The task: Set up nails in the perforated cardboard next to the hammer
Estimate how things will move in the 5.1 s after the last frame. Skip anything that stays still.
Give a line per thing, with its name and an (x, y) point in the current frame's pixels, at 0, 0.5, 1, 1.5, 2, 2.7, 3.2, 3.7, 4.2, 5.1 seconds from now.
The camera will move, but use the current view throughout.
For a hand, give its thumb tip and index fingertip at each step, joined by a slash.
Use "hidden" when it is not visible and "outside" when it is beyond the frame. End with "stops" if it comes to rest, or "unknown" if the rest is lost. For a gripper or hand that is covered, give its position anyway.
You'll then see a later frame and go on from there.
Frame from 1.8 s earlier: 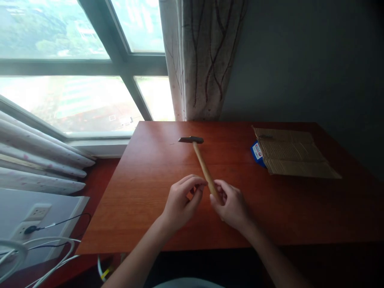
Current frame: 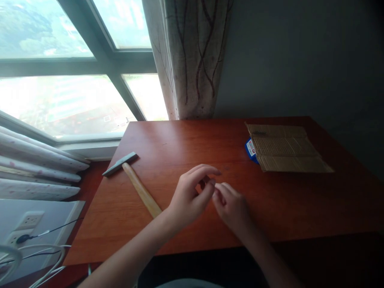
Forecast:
perforated cardboard sheet: (284, 148) (285, 149) (277, 146) (186, 148) (179, 147) (170, 146) (185, 151) (197, 153) stops
left hand: (213, 182)/(223, 178) (256, 146)/(254, 152) (252, 147)/(249, 146) (164, 155)/(168, 150) (108, 157)/(112, 156) (142, 135)/(139, 131) (161, 145)/(159, 137) (156, 143)/(154, 138) (164, 144)/(166, 144) (154, 168)/(155, 170)

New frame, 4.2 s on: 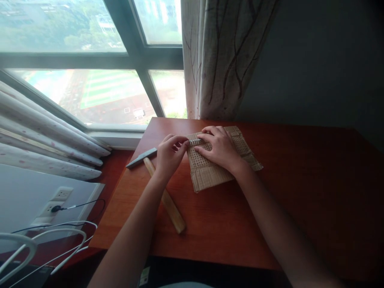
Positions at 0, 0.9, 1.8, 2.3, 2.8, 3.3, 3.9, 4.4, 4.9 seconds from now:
metal nail: (190, 143) hidden (172, 172) stops
metal nail: hidden hidden hidden (190, 143) (190, 132) (171, 166) (170, 172) (170, 172) hidden
left hand: (187, 143)/(188, 143) (173, 165)/(173, 167) (170, 163)/(170, 162) (190, 143)/(190, 142) (186, 129)/(187, 129) (171, 166)/(170, 166) (172, 171)/(171, 172) (173, 171)/(171, 172) (174, 159)/(175, 157)

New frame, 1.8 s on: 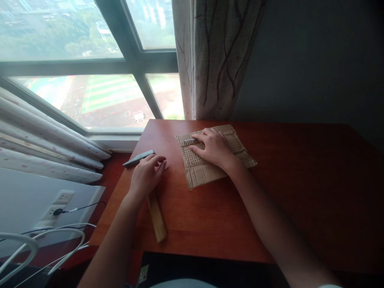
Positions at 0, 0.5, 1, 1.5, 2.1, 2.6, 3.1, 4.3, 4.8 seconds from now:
metal nail: hidden (185, 142) (183, 132) (167, 165) (167, 171) (167, 171) hidden hidden hidden
left hand: (166, 162)/(166, 162) (184, 142)/(185, 141) (180, 129)/(180, 129) (168, 165)/(167, 166) (169, 170)/(168, 172) (169, 171)/(168, 172) (170, 158)/(171, 157) (168, 168)/(166, 169) (181, 143)/(182, 142)

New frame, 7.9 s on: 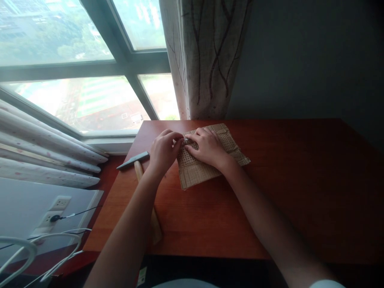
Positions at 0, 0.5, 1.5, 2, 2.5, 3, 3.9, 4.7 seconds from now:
metal nail: (184, 141) hidden hidden hidden (155, 172) hidden hidden hidden
metal nail: hidden hidden hidden (186, 140) (159, 150) (158, 170) hidden hidden

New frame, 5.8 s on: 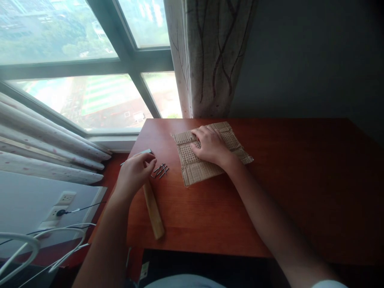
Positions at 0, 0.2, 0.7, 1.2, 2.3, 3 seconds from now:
perforated cardboard sheet: (211, 152) (211, 152) (211, 152) (211, 152) (211, 150) (203, 147)
metal nail: hidden hidden (193, 137) (158, 160) hidden hidden
left hand: (156, 161)/(155, 162) (162, 154)/(163, 154) (190, 135)/(191, 136) (158, 154)/(158, 156) (174, 160)/(175, 158) (182, 152)/(181, 143)
right hand: (193, 144)/(192, 137) (192, 144)/(192, 136) (193, 144)/(191, 137) (194, 144)/(191, 136) (195, 142)/(192, 134) (226, 138)/(225, 135)

